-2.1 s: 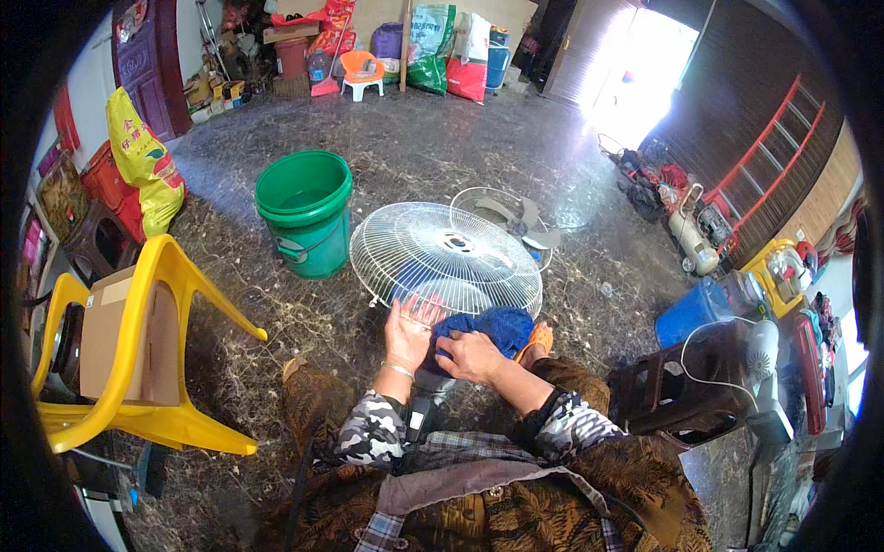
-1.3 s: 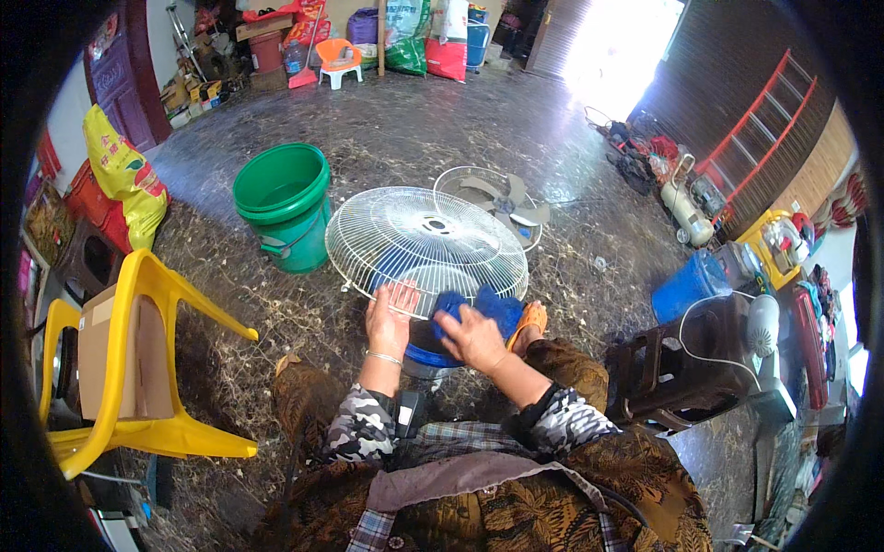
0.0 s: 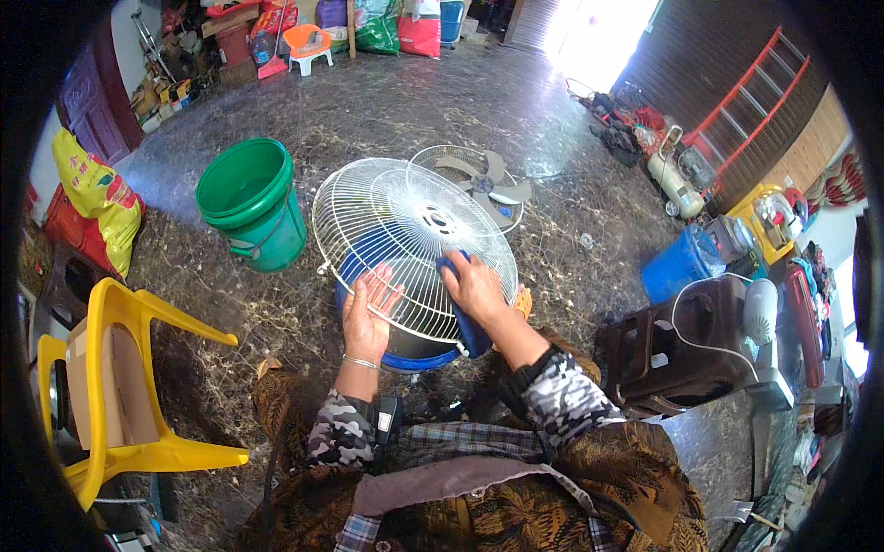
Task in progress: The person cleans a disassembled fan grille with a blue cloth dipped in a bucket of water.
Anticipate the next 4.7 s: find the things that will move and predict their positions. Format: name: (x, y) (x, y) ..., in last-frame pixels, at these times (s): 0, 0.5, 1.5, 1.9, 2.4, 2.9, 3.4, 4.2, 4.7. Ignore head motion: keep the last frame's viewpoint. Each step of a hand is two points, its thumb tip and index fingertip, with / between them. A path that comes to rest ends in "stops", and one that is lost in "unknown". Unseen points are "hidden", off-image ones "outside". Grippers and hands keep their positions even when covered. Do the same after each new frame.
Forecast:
white wire fan grille: (414, 248) (417, 249) (409, 247) (409, 245) (409, 246) (399, 253) (394, 250) (401, 249) (404, 249)
blue cloth: (467, 315) (465, 289) (446, 293) (465, 283) (468, 326) (452, 284) (418, 291) (437, 328) (461, 330)
left hand: (358, 280)/(373, 269) (391, 292)/(392, 274) (406, 294)/(401, 276) (407, 294)/(404, 275) (409, 292)/(403, 275) (376, 287)/(373, 270) (386, 297)/(384, 281) (384, 304)/(383, 288) (378, 301)/(374, 283)
right hand: (445, 271)/(450, 256) (449, 245)/(459, 233) (428, 299)/(438, 279) (453, 244)/(465, 229) (440, 340)/(442, 314) (446, 298)/(448, 273) (411, 295)/(416, 268) (425, 346)/(428, 328) (462, 330)/(472, 319)

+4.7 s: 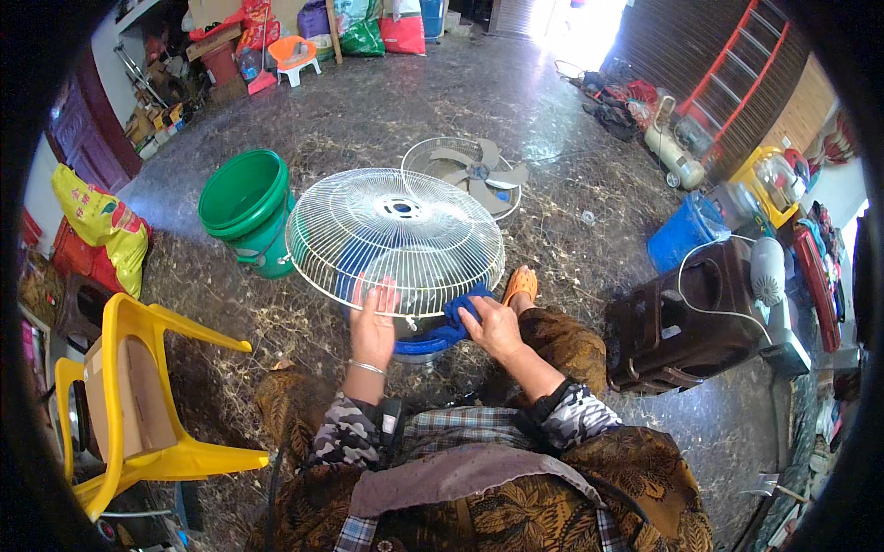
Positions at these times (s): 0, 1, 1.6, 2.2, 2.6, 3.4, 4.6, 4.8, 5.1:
white wire fan grille: (395, 240) (392, 238) (382, 244) (392, 248) (389, 247) (389, 246) (380, 251) stops
blue cloth: (459, 313) (450, 299) (457, 284) (435, 304) (447, 293) (438, 324) (462, 302) (439, 309) (452, 308)
left hand: (374, 292)/(370, 276) (384, 297)/(386, 296) (344, 296)/(348, 294) (369, 300)/(371, 286) (377, 297)/(376, 282) (385, 292)/(382, 274) (366, 304)/(360, 283) (377, 310)/(373, 292) (387, 309)/(388, 298)
right hand: (459, 313)/(468, 302) (442, 319)/(445, 301) (412, 280)/(414, 261) (396, 277)/(402, 259) (449, 249)/(457, 238) (452, 333)/(430, 316) (465, 315)/(465, 292) (446, 328)/(441, 302) (465, 317)/(456, 294)

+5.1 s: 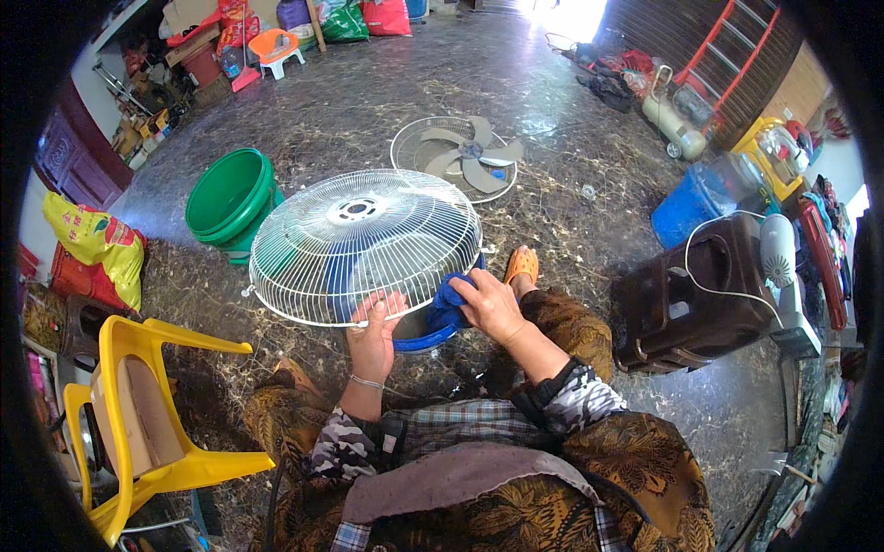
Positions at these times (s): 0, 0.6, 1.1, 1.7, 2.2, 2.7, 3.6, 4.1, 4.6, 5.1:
white wire fan grille: (365, 246) (367, 244) (369, 242) (397, 233) (397, 240) (395, 234) (381, 232) (383, 232) (388, 230) (369, 235)
blue cloth: (447, 299) (475, 287) (428, 288) (439, 326) (464, 316) (406, 316) (432, 310) (428, 307) (432, 314) (465, 315)
left hand: (379, 305)/(380, 293) (369, 306)/(373, 299) (378, 305)/(383, 301) (388, 304)/(381, 301) (361, 295)/(357, 292) (361, 298)/(365, 290) (353, 289)/(358, 286) (366, 295)/(369, 292) (373, 295)/(375, 292) (310, 278)/(317, 280)
right hand: (462, 309)/(451, 285) (459, 304)/(448, 281) (434, 259)/(436, 239) (460, 335)/(449, 310) (486, 319)/(481, 290) (401, 331)/(378, 312) (445, 317)/(440, 295) (439, 319)/(429, 294) (441, 329)/(423, 301) (490, 317)/(482, 298)

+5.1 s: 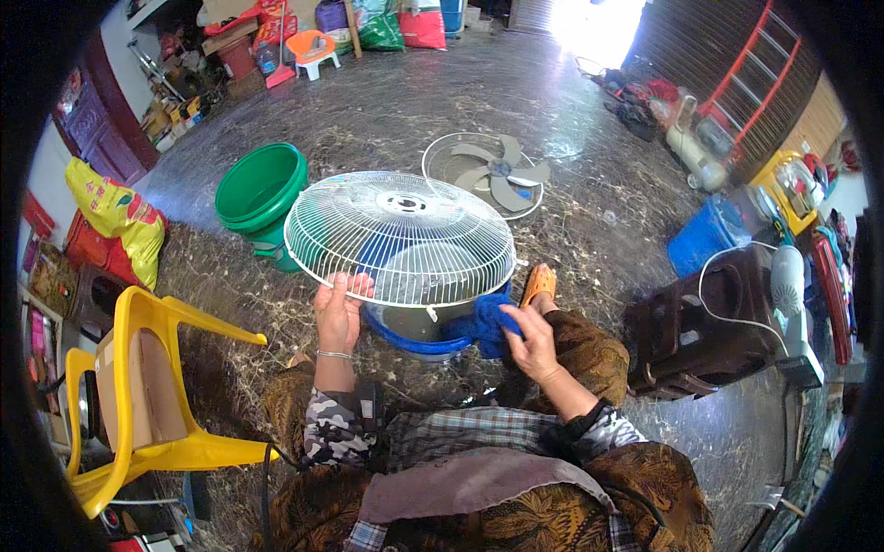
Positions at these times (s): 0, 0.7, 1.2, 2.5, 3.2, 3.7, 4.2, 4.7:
white wire fan grille: (401, 237) (403, 249) (402, 248) (404, 244) (424, 246) (423, 245) (413, 245) (389, 248)
blue cloth: (488, 322) (467, 275) (450, 274) (462, 297) (457, 333) (485, 345) (471, 345) (442, 327)
left hand: (339, 274)/(345, 276) (325, 294)/(333, 280) (335, 297)/(355, 286) (351, 285)/(366, 278) (351, 278)/(368, 275) (342, 277)/(358, 273) (361, 289)/(365, 287) (329, 293)/(335, 290)
right hand: (511, 326)/(505, 307) (405, 297)/(399, 281) (402, 295)/(393, 282) (445, 267)/(448, 253) (453, 354)/(434, 330) (506, 354)/(499, 336) (485, 357)/(476, 336) (457, 336)/(445, 312)

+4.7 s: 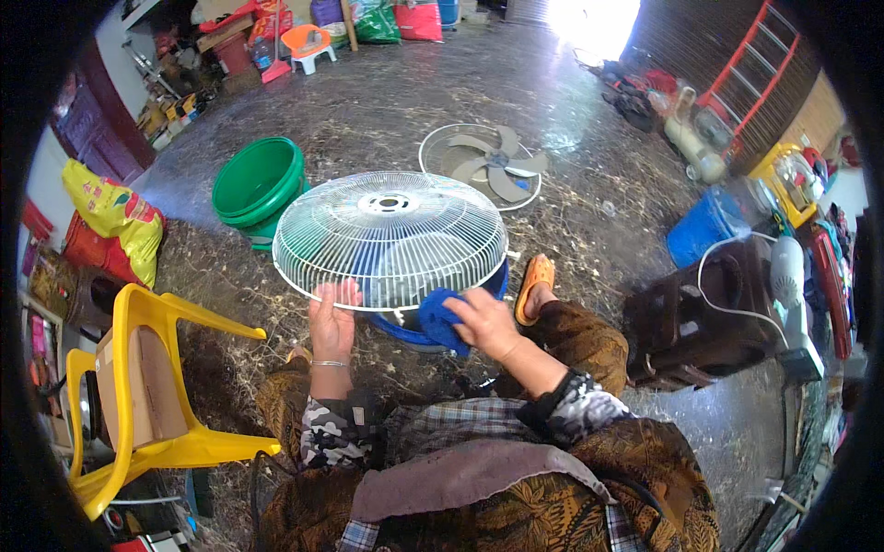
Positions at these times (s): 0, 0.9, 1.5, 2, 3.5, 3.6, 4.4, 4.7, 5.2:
white wire fan grille: (389, 239) (385, 237) (360, 232) (280, 224) (277, 223) (276, 226) (292, 245) (293, 247) (298, 239)
blue cloth: (442, 317) (480, 295) (484, 275) (447, 281) (424, 258) (423, 259) (422, 258) (395, 287) (460, 266)
left hand: (329, 284)/(335, 281) (346, 286)/(345, 273) (324, 269)/(316, 248) (273, 281)/(258, 259) (373, 349)/(359, 317) (374, 351)/(363, 321) (316, 328)/(292, 302) (324, 311)/(296, 289) (282, 313)/(266, 289)
right hand: (458, 327)/(446, 302) (491, 281)/(485, 262) (492, 267)/(489, 247) (457, 287)/(438, 264) (430, 244)/(436, 227) (429, 247)/(433, 231) (416, 240)/(418, 236) (395, 262)/(387, 261) (489, 237)/(476, 232)

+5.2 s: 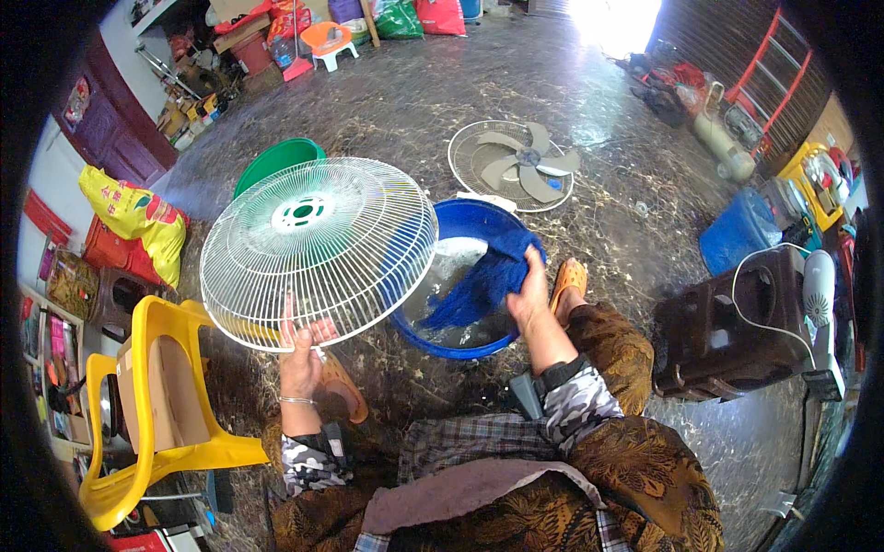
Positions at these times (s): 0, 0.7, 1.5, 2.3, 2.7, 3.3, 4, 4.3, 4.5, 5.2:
white wire fan grille: (319, 251) (310, 248) (302, 264) (323, 254) (323, 252) (324, 255) (327, 252) (332, 256) stops
blue cloth: (490, 276) (430, 296) (420, 286) (420, 302) (452, 255) (408, 309) (407, 303) (442, 231) (439, 208) (446, 304)
left hand: (304, 329)/(287, 303) (276, 335)/(291, 319) (239, 360)/(259, 348) (322, 334)/(334, 327) (333, 325)/(342, 323) (331, 327)/(345, 321) (330, 328)/(341, 324) (311, 336)/(325, 332) stops
right hand: (520, 246)/(507, 240) (416, 289)/(420, 281) (417, 261)/(411, 262) (415, 279)/(414, 280) (451, 215)/(472, 201) (408, 335)/(390, 318) (423, 314)/(405, 293) (439, 183)/(448, 165) (440, 209)/(441, 190) (454, 278)/(458, 262)

